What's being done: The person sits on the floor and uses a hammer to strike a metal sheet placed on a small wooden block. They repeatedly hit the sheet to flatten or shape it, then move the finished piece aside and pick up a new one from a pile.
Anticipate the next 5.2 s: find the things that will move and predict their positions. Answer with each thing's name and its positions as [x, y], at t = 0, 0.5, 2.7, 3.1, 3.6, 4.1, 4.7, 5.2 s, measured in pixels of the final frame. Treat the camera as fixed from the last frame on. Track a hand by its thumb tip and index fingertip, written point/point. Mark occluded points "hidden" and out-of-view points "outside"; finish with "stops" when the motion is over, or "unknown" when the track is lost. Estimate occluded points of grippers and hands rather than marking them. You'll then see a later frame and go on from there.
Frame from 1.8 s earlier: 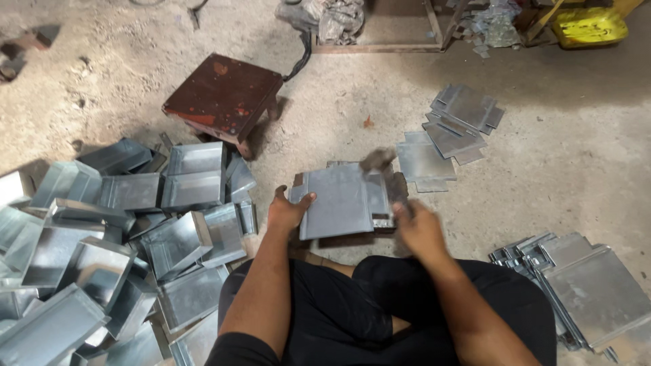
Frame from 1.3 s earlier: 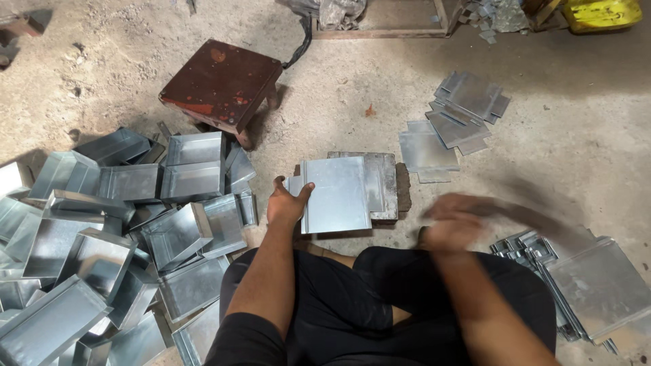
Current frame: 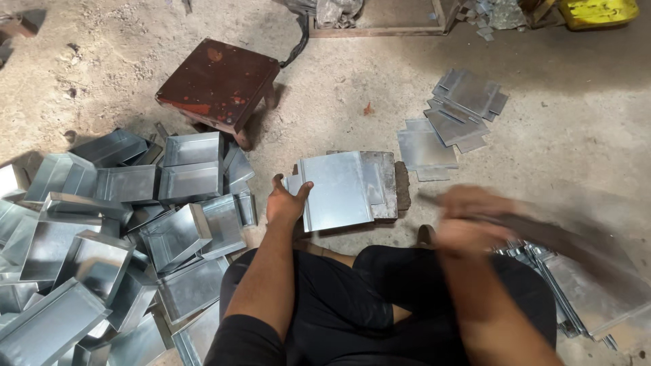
ball-peen hammer: [565, 244] [636, 213] [380, 195] [622, 257] [480, 138] [393, 167] [387, 186] [481, 207]
notched flat metal sheet: [337, 190] [338, 189] [333, 184] [331, 186] [327, 186] [329, 179] stops
left hand: [312, 184]/[278, 177] [312, 182]/[278, 176] [300, 176]/[273, 174] [296, 176]/[272, 177] [293, 178]/[270, 181] [298, 174]/[273, 174] stops
right hand: [471, 214]/[462, 188] [629, 237]/[572, 199] [385, 215]/[395, 216] [528, 224]/[527, 219] [453, 182]/[447, 186] [402, 209]/[408, 205] [390, 206]/[400, 196] [435, 209]/[419, 202]

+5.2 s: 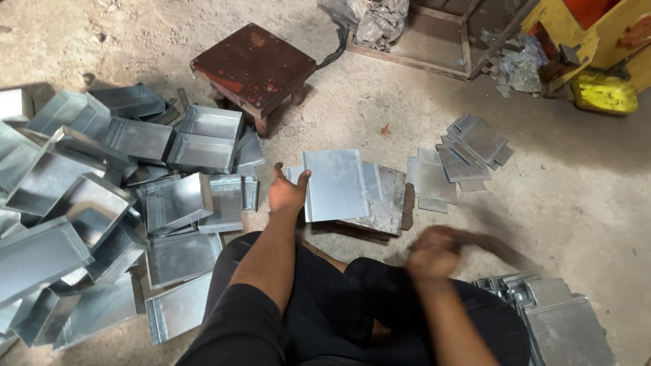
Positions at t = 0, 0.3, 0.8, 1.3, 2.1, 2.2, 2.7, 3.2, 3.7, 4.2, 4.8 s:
ball-peen hammer: [483, 242] [491, 171] [397, 197] [424, 210] [400, 196] [444, 192] [381, 220] [406, 227] [421, 244] [414, 246] [427, 239]
notched flat metal sheet: [336, 184] [332, 183] [330, 184] [333, 182] [329, 181] [329, 183] [326, 183] [334, 172] [365, 190] [355, 191] [334, 194]
left hand: [309, 174]/[278, 165] [306, 172]/[274, 163] [306, 172]/[274, 162] [308, 172]/[276, 162] [304, 173]/[272, 163] [303, 174]/[271, 164] [299, 174]/[268, 165] [296, 169]/[292, 169] [345, 223]/[354, 216] [322, 189]/[304, 178] [296, 180]/[293, 182]
right hand: [440, 234]/[426, 224] [462, 206]/[460, 210] [394, 226]/[401, 229] [407, 229]/[414, 221] [403, 237]/[408, 234] [429, 233]/[428, 235] [385, 258]/[393, 259] [399, 242]/[401, 254] [406, 246]/[407, 253] [402, 245]/[404, 252] [414, 241]/[414, 249]

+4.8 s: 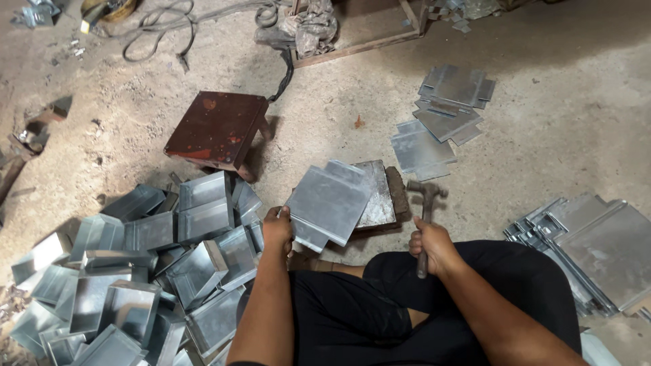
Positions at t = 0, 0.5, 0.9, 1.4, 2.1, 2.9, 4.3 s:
ball-peen hammer: [426, 210] [396, 196] [396, 189] [387, 169] [364, 184] [407, 162] [460, 160]
notched flat metal sheet: [329, 204] [334, 213] [343, 215] [348, 218] [335, 215] [343, 215] [341, 218]
left hand: [287, 208]/[288, 210] [303, 210]/[288, 210] [313, 209]/[294, 208] [318, 210]/[305, 212] [299, 209]/[289, 214] [321, 218]/[290, 193] [309, 207]/[291, 212]
right hand: [416, 218]/[419, 225] [403, 220]/[415, 210] [393, 216]/[402, 203] [395, 199]/[395, 185] [380, 205]/[387, 201] [409, 191]/[409, 198] [402, 189]/[413, 178]

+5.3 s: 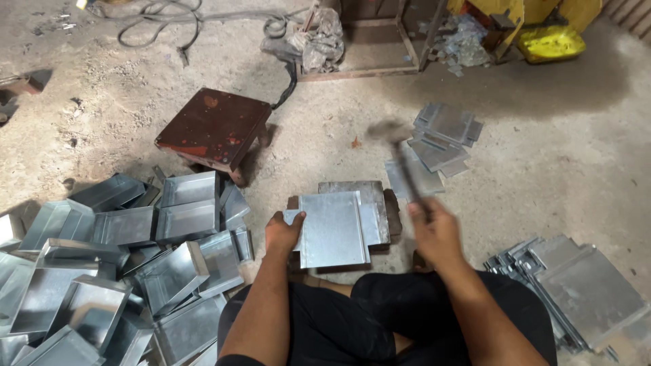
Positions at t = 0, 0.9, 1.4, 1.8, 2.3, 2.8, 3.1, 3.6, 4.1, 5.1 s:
ball-peen hammer: [401, 165] [582, 206] [392, 167] [469, 203] [586, 205] [466, 142] [504, 214] [592, 208] [421, 157] [423, 211]
notched flat metal sheet: [333, 229] [335, 229] [332, 229] [335, 225] [335, 225] [334, 221] [336, 221] [330, 220] stops
left hand: [304, 211]/[282, 213] [305, 213]/[283, 217] [302, 208]/[280, 212] [304, 211]/[285, 218] [304, 209]/[286, 215] [301, 208]/[284, 215] [302, 208]/[286, 215] [291, 206]/[279, 215] stops
right hand: [414, 206]/[414, 208] [532, 226]/[491, 208] [413, 205]/[408, 215] [443, 236]/[429, 224] [579, 225]/[535, 201] [456, 193]/[448, 206] [442, 244]/[442, 234] [548, 234]/[504, 209] [428, 205]/[421, 227] [406, 233]/[407, 233]

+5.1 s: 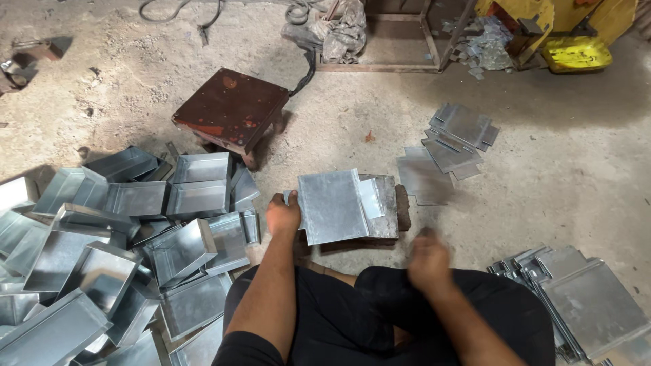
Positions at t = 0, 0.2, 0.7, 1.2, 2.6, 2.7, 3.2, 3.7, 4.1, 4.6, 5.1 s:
ball-peen hammer: [432, 208] [395, 183] [384, 211] [584, 254] [582, 200] [438, 202] [601, 219] [445, 156] [397, 208] [602, 244] [472, 162]
left hand: [293, 194]/[283, 200] [290, 190]/[280, 197] [290, 192]/[281, 199] [289, 193]/[281, 201] [288, 192]/[281, 201] [290, 193]/[283, 202] [288, 191]/[282, 200] [286, 189]/[280, 197] [286, 193]/[282, 202] [281, 191]/[277, 201] [280, 190]/[276, 198]
right hand: [414, 228]/[415, 228] [409, 223]/[406, 230] [393, 246]/[398, 245] [554, 278]/[512, 251] [525, 217]/[512, 197] [405, 220]/[405, 211] [575, 234]/[531, 215] [440, 194]/[430, 206] [406, 237]/[407, 231] [590, 263]/[544, 230] [477, 198]/[464, 213]

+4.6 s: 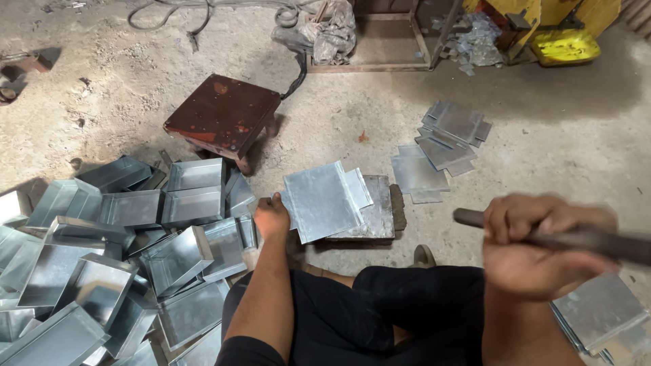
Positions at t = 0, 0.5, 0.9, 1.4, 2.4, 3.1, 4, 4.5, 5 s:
ball-peen hammer: [590, 241] [465, 162] [377, 224] [554, 247] [396, 212] [385, 205] [393, 172] [392, 194] hidden
notched flat metal sheet: [322, 201] [321, 200] [321, 204] [320, 202] [321, 204] [327, 207] [330, 218] [336, 221] [326, 222]
left hand: [277, 193]/[273, 203] [276, 192]/[272, 200] [276, 195]/[273, 203] [275, 193]/[273, 203] [277, 193]/[273, 201] [283, 191]/[279, 199] [289, 197]/[285, 210] [300, 207]/[291, 198] [296, 211]/[286, 206]
right hand: [579, 259]/[534, 228] [470, 197]/[458, 213] [394, 248]/[392, 248] [550, 272]/[511, 237] [413, 240]/[407, 250] [392, 227]/[391, 232] [401, 206]/[399, 208] [400, 218]/[409, 215] unknown

